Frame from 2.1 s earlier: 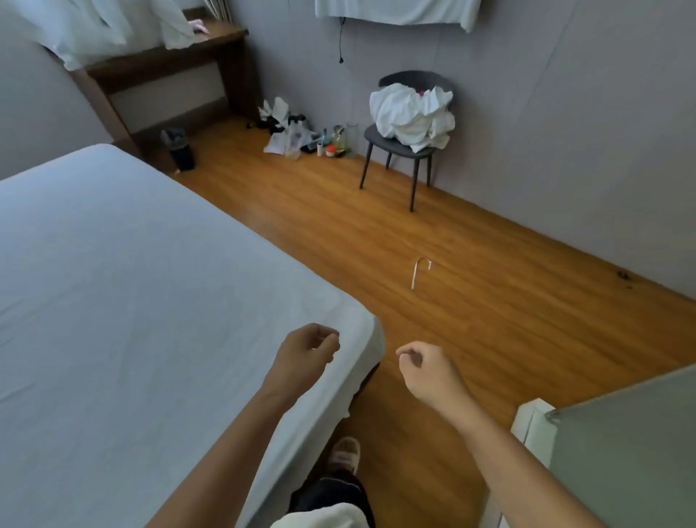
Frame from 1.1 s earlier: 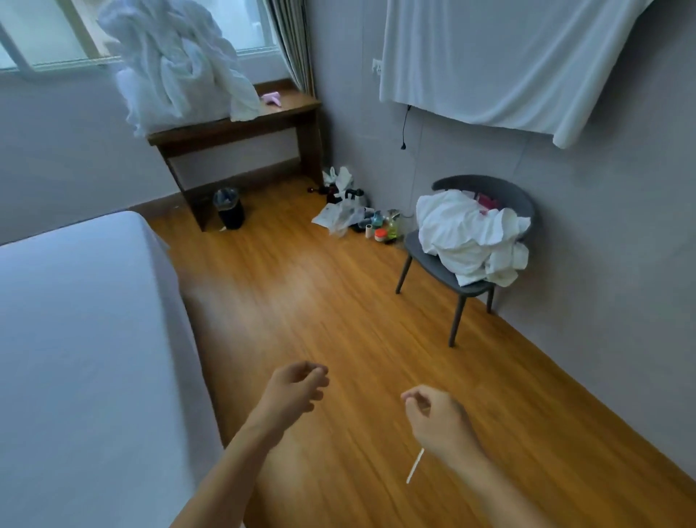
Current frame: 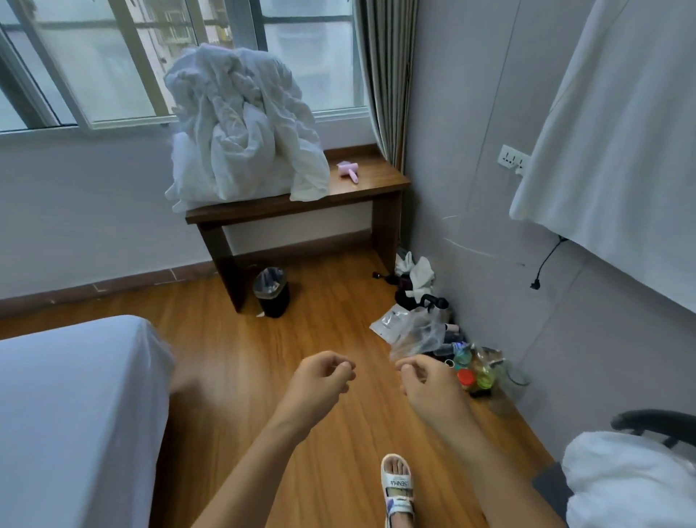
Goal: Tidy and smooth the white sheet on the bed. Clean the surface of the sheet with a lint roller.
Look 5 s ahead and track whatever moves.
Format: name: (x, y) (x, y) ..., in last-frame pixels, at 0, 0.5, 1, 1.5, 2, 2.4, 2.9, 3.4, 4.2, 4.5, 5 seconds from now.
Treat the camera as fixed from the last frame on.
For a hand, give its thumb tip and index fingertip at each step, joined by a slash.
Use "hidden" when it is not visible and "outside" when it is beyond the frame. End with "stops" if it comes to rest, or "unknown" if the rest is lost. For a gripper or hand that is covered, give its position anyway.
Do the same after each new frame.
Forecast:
pink lint roller: (349, 170) (349, 170) (349, 170) (349, 170) (349, 168) (347, 167) (326, 128) (241, 134) (122, 175) (96, 181) (48, 207)
left hand: (348, 362)/(357, 366) (347, 212)/(352, 214) (335, 175)/(338, 176) (334, 152)/(335, 154) (329, 151)/(327, 154) (328, 151)/(327, 154) (317, 136)/(314, 135) (243, 128)/(230, 126) (134, 177)/(101, 178) (67, 176)/(79, 191) (9, 208)/(11, 206)
right hand: (405, 368)/(393, 368) (384, 217)/(377, 218) (366, 175)/(362, 177) (358, 156)/(355, 157) (347, 174)/(355, 174) (353, 170)/(354, 170) (336, 131)/(334, 129) (254, 131)/(253, 136) (136, 179)/(141, 190) (111, 178)/(113, 188) (64, 203)/(61, 204)

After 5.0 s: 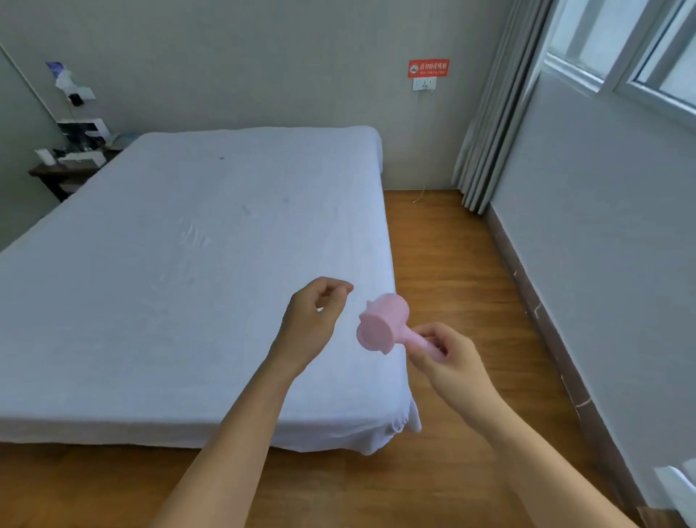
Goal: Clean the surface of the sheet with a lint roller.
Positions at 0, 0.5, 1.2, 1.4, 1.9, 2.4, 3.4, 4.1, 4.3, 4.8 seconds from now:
pink lint roller: (388, 326) (444, 235) (449, 142) (432, 123) (412, 102) (402, 99) (353, 131) (298, 123) (336, 125) (353, 131)
left hand: (340, 291)/(351, 289) (412, 240)/(426, 226) (433, 151)/(435, 139) (416, 131)/(419, 122) (394, 107)/(391, 103) (378, 100)/(369, 100) (324, 143)/(307, 143) (315, 134)/(301, 136) stops
right hand: (408, 345)/(407, 340) (461, 259)/(461, 261) (462, 158)/(465, 159) (447, 136)/(452, 135) (424, 110)/(425, 110) (412, 104)/(412, 103) (361, 133)/(359, 132) (303, 127)/(302, 127) (344, 126)/(338, 124) (365, 131)/(361, 128)

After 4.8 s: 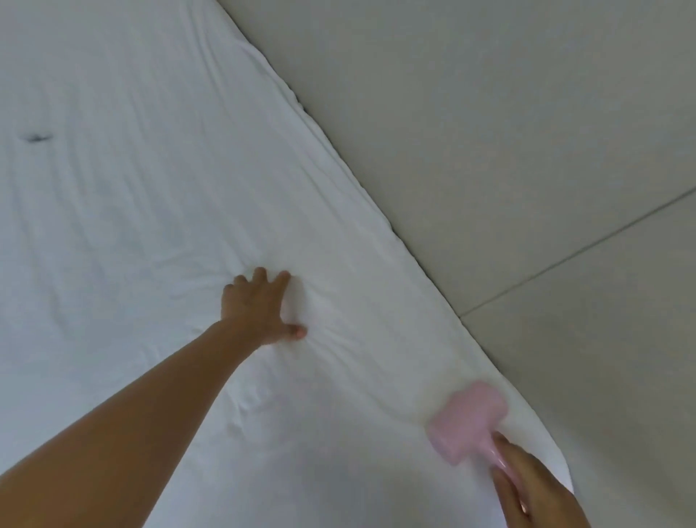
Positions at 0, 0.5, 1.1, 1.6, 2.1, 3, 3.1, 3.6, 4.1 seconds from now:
pink lint roller: (471, 426) (238, 128) (363, 294) (335, 431) (150, 210) (171, 373) (132, 323) (24, 191) (144, 390)
left hand: (306, 325)/(285, 272) (245, 285)/(208, 241) (241, 288)/(206, 245) (174, 373)/(167, 357) (136, 360)/(129, 334) (42, 435)/(47, 430) outside/(4, 429) outside/(12, 424) outside/(5, 425)
right hand: (498, 506)/(502, 476) (247, 139)/(255, 138) (386, 332)/(379, 311) (358, 499)/(344, 450) (163, 228)/(168, 214) (186, 422)/(181, 388) (148, 355)/(151, 333) (39, 204)/(47, 202) (175, 435)/(146, 401)

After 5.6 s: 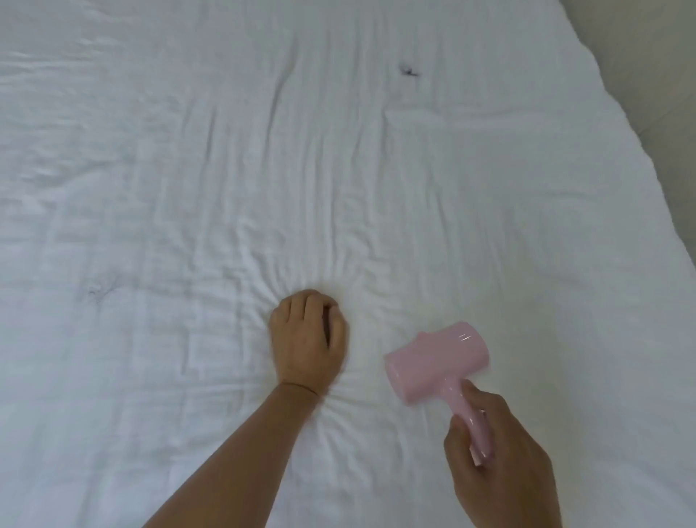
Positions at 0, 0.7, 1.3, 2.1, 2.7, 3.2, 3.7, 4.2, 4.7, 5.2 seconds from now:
pink lint roller: (439, 368) (308, 140) (487, 289) (380, 67) (442, 183) (451, 166) (413, 38) (440, 105) (506, 270) (497, 359)
left hand: (332, 310)/(330, 312) (290, 287)/(291, 289) (363, 216)/(362, 217) (360, 202)/(357, 200) (359, 201)/(357, 198) (371, 166)/(367, 170) (365, 175)/(366, 176) (363, 174)/(364, 176) (378, 225)/(372, 217) (306, 334)/(307, 323)
right hand: (462, 427)/(457, 387) (317, 157)/(324, 152) (494, 334)/(502, 316) (386, 84)/(390, 78) (445, 209)/(446, 193) (449, 186)/(457, 175) (417, 52)/(421, 47) (442, 129)/(446, 114) (510, 312)/(511, 287) (510, 429)/(518, 381)

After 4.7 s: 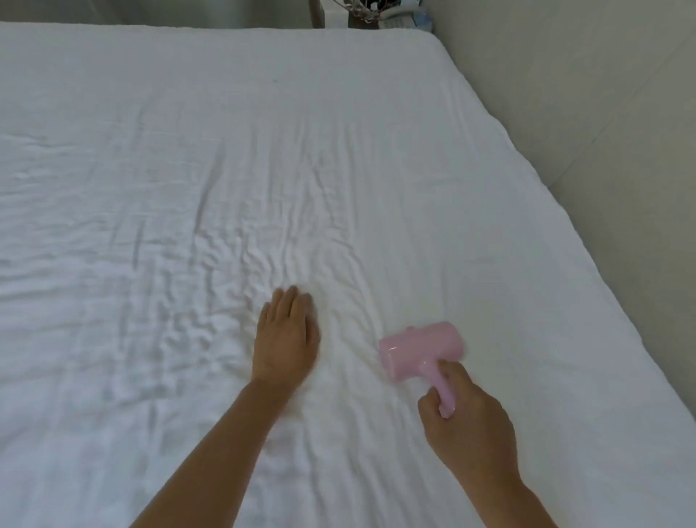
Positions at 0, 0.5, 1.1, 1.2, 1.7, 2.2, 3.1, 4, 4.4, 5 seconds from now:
pink lint roller: (423, 356) (408, 472) (224, 328) (227, 334) outside outside outside (139, 448) outside outside
left hand: (302, 320)/(300, 308) (220, 460)/(228, 443) (212, 484)/(222, 466) (204, 490)/(218, 473) outside outside (41, 500)/(48, 501) (50, 488)/(57, 486) outside outside
right hand: (432, 402)/(429, 374) outside/(424, 501) (239, 360)/(249, 338) (248, 364)/(260, 357) outside outside outside (125, 497)/(158, 470) outside outside

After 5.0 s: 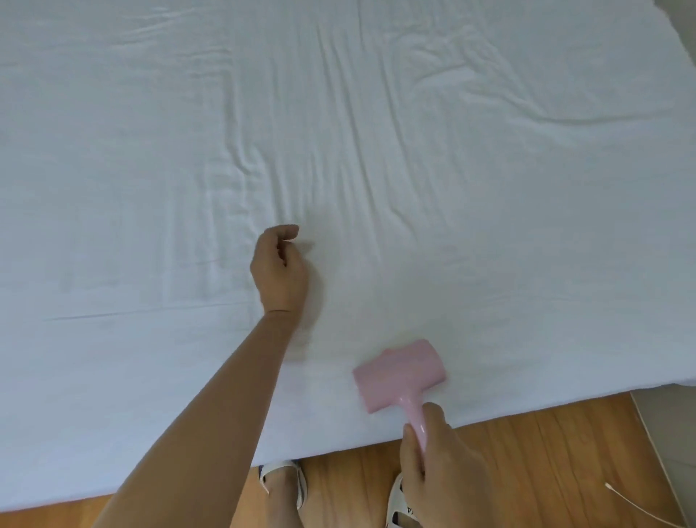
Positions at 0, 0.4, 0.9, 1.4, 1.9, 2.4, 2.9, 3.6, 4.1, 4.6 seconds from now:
pink lint roller: (401, 381) (309, 177) (255, 63) (282, 179) (320, 344) (252, 318) (214, 105) (207, 156) (201, 430) (143, 380)
left hand: (281, 252)/(292, 230) (219, 225)/(224, 221) (224, 228)/(231, 224) (222, 228)/(229, 222) (222, 279)/(226, 254) (160, 248)/(171, 246) (153, 211)/(163, 212) (150, 211)/(162, 210) (133, 305)/(141, 290) (39, 254)/(65, 238)
right hand: (401, 449)/(407, 435) (315, 199)/(326, 191) (258, 80)/(274, 77) (287, 200)/(300, 189) (321, 378)/(333, 361) (248, 352)/(262, 334) (214, 118)/(234, 110) (206, 177)/(227, 169) (184, 479)/(205, 450) (127, 425)/(148, 425)

